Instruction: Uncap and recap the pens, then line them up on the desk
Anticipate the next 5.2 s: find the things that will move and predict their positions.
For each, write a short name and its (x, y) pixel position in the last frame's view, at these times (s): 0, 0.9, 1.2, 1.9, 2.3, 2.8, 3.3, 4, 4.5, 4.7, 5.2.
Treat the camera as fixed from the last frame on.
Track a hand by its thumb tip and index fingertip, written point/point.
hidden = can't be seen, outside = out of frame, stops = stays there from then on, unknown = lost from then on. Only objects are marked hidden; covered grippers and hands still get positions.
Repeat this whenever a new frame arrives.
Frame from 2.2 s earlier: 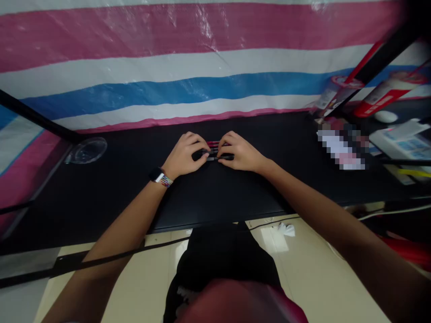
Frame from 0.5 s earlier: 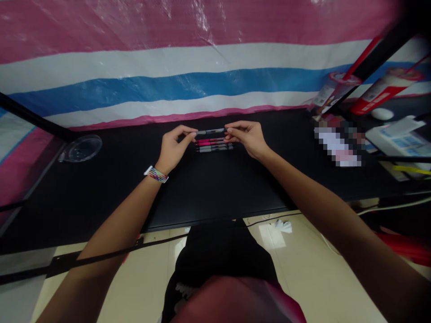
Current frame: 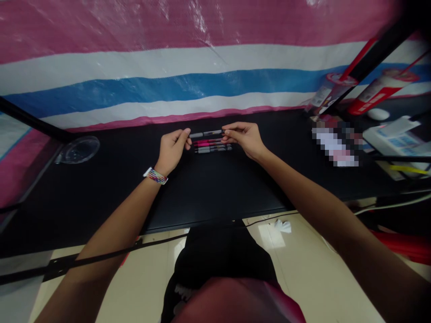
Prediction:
black gel pen: (207, 134) (209, 131) (209, 129) (219, 125) (221, 124) (222, 125) (209, 131) stops
left hand: (190, 128)/(191, 143) (193, 134)/(191, 135) (191, 134)/(189, 134) (185, 128)/(183, 127) (184, 129)/(182, 127) (185, 130)/(183, 128) (191, 132)/(191, 137) (194, 132)/(190, 137) (192, 130)/(192, 123) (196, 133)/(192, 123) (196, 133)/(194, 130)
right hand: (223, 130)/(224, 128) (226, 128)/(226, 126) (226, 127)/(227, 125) (233, 124)/(234, 122) (235, 123)/(235, 121) (234, 124)/(234, 122) (226, 130)/(226, 127) (222, 131)/(222, 128) (222, 130)/(222, 129) (223, 131)/(223, 128) (227, 128)/(220, 125)

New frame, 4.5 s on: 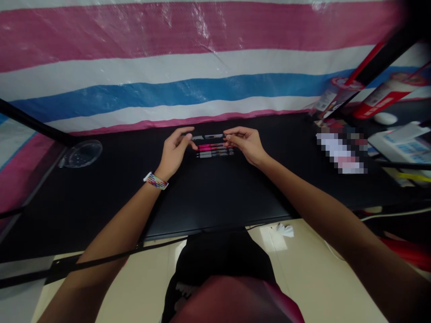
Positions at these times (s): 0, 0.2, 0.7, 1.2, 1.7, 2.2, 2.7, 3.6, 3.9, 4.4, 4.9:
black gel pen: (209, 136) (210, 136) (212, 135) (214, 134) (213, 134) (215, 133) (212, 137) (215, 142) (216, 143) (212, 151) (207, 152)
black gel pen: (215, 155) (215, 155) (215, 155) (215, 155) (215, 155) (215, 155) (215, 155) (215, 155) (217, 157) (213, 166) (211, 170)
black gel pen: (215, 153) (215, 153) (215, 153) (215, 153) (215, 153) (215, 153) (215, 153) (215, 153) (217, 153) (213, 161) (207, 163)
pink gel pen: (214, 149) (214, 149) (214, 149) (214, 149) (214, 149) (214, 149) (214, 149) (214, 149) (216, 150) (212, 157) (208, 159)
red gel pen: (214, 145) (214, 145) (214, 145) (214, 145) (214, 145) (214, 145) (214, 145) (214, 145) (216, 147) (212, 155) (207, 155)
left hand: (194, 136)/(194, 129) (198, 138)/(194, 128) (197, 139)/(196, 136) (198, 138)/(197, 134) (200, 138)/(198, 135) (200, 138)/(200, 135) (200, 139)/(199, 135) (195, 137)/(199, 133) (203, 138)/(203, 131) (198, 143)/(201, 140) (204, 144)/(205, 143)
right hand: (225, 136)/(224, 134) (225, 136)/(225, 134) (229, 134)/(222, 130) (233, 130)/(222, 129) (233, 130)/(224, 128) (235, 128)/(225, 127) (226, 136)/(223, 135) (231, 132)/(225, 128) (228, 135)/(222, 130) (223, 151)/(217, 151) (212, 173)/(209, 173)

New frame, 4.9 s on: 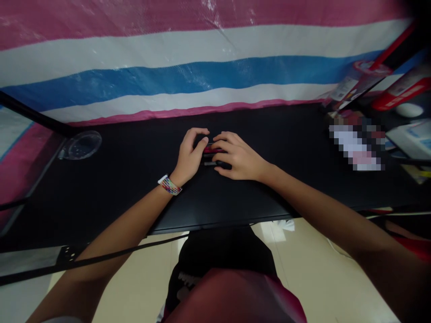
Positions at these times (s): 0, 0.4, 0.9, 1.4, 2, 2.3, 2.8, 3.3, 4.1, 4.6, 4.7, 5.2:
black gel pen: (213, 163) (215, 157) (219, 134) (218, 133) (215, 130) (216, 131) (216, 128) (228, 122) (230, 122) (216, 128) (217, 128) (214, 130)
black gel pen: (210, 156) (214, 157) (220, 158) stops
pink gel pen: (211, 152) (215, 151) (220, 151) stops
red gel pen: (210, 148) (214, 148) (220, 148) stops
left hand: (207, 136)/(208, 135) (218, 144)/(218, 146) (211, 135)/(209, 134) (208, 135)/(205, 143) (204, 131)/(200, 131) (200, 128)/(198, 136) (201, 133)/(196, 127) (194, 128)/(192, 125) (190, 125)/(189, 122) (198, 130)/(197, 126) (197, 129)/(198, 129) (200, 128)/(197, 120)
right hand: (216, 167)/(212, 167) (218, 156)/(213, 157) (231, 126)/(232, 130) (229, 127)/(233, 127) (232, 125)/(232, 125) (234, 124)/(234, 124) (233, 123)/(234, 124) (238, 125)/(239, 121) (243, 121)/(243, 118) (235, 128)/(235, 124) stops

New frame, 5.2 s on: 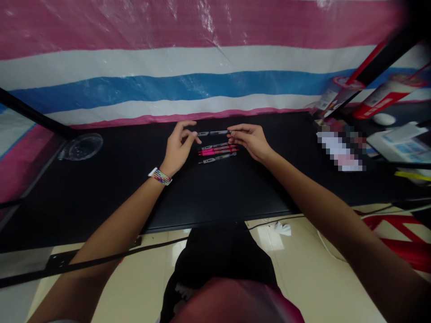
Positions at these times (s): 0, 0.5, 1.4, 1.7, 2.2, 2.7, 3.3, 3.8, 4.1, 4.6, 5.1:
black gel pen: (213, 133) (215, 134) (217, 131) (219, 130) (219, 129) (219, 129) (218, 136) (218, 141) stops
left hand: (200, 132)/(197, 124) (201, 133)/(201, 128) (201, 136)/(202, 133) (203, 136)/(202, 132) (204, 135)/(203, 133) (204, 135)/(203, 134) (202, 139)/(205, 136) (203, 144)/(206, 143) (203, 143)/(207, 143) (201, 144)/(206, 141) (200, 136)/(205, 139)
right hand: (229, 132)/(229, 129) (229, 134)/(228, 131) (237, 125)/(225, 126) (236, 126)/(229, 123) (238, 122)/(229, 121) (236, 118)/(227, 120) (232, 133)/(229, 134) (234, 139)/(227, 141) (233, 140)/(227, 142) (225, 147)/(223, 150) (220, 162)/(213, 162)

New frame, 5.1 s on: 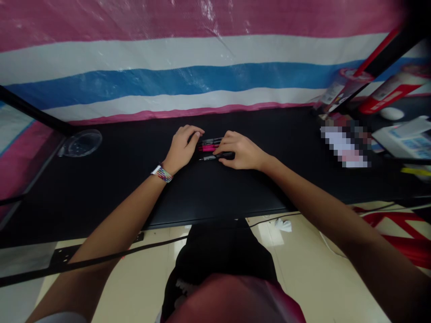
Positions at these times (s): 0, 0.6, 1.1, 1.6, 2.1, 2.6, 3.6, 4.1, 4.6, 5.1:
black gel pen: (215, 157) (215, 135) (214, 132) (213, 129) (214, 126) (214, 125) (229, 121) (231, 121) (232, 120) (215, 126)
left hand: (200, 132)/(205, 135) (209, 136)/(209, 136) (204, 132)/(204, 134) (205, 130)/(201, 132) (203, 130)/(197, 131) (201, 129)/(194, 128) (191, 126)/(190, 123) (191, 127)/(190, 123) (193, 127)/(191, 123) (196, 129)/(196, 129)
right hand: (221, 159)/(214, 158) (226, 132)/(222, 131) (226, 133)/(226, 128) (228, 130)/(227, 125) (230, 126)/(230, 123) (231, 126)/(230, 123) (240, 123)/(239, 119) (242, 122)/(241, 118) (242, 121)/(241, 118) (233, 127)/(232, 123)

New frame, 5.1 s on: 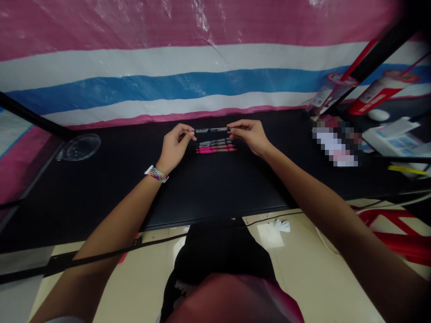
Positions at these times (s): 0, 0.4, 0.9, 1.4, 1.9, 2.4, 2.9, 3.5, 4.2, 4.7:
left hand: (193, 133)/(194, 133) (194, 133)/(194, 144) (205, 140)/(197, 122) (199, 136)/(200, 138) (198, 136)/(198, 133) (199, 136)/(199, 132) stops
right hand: (229, 131)/(228, 127) (229, 131)/(228, 128) (226, 133)/(226, 129) (226, 133)/(225, 130) (231, 127)/(222, 127) (232, 126)/(224, 125) (233, 125)/(227, 121) (234, 125)/(229, 122) (233, 123)/(228, 122) (228, 133)/(225, 133)

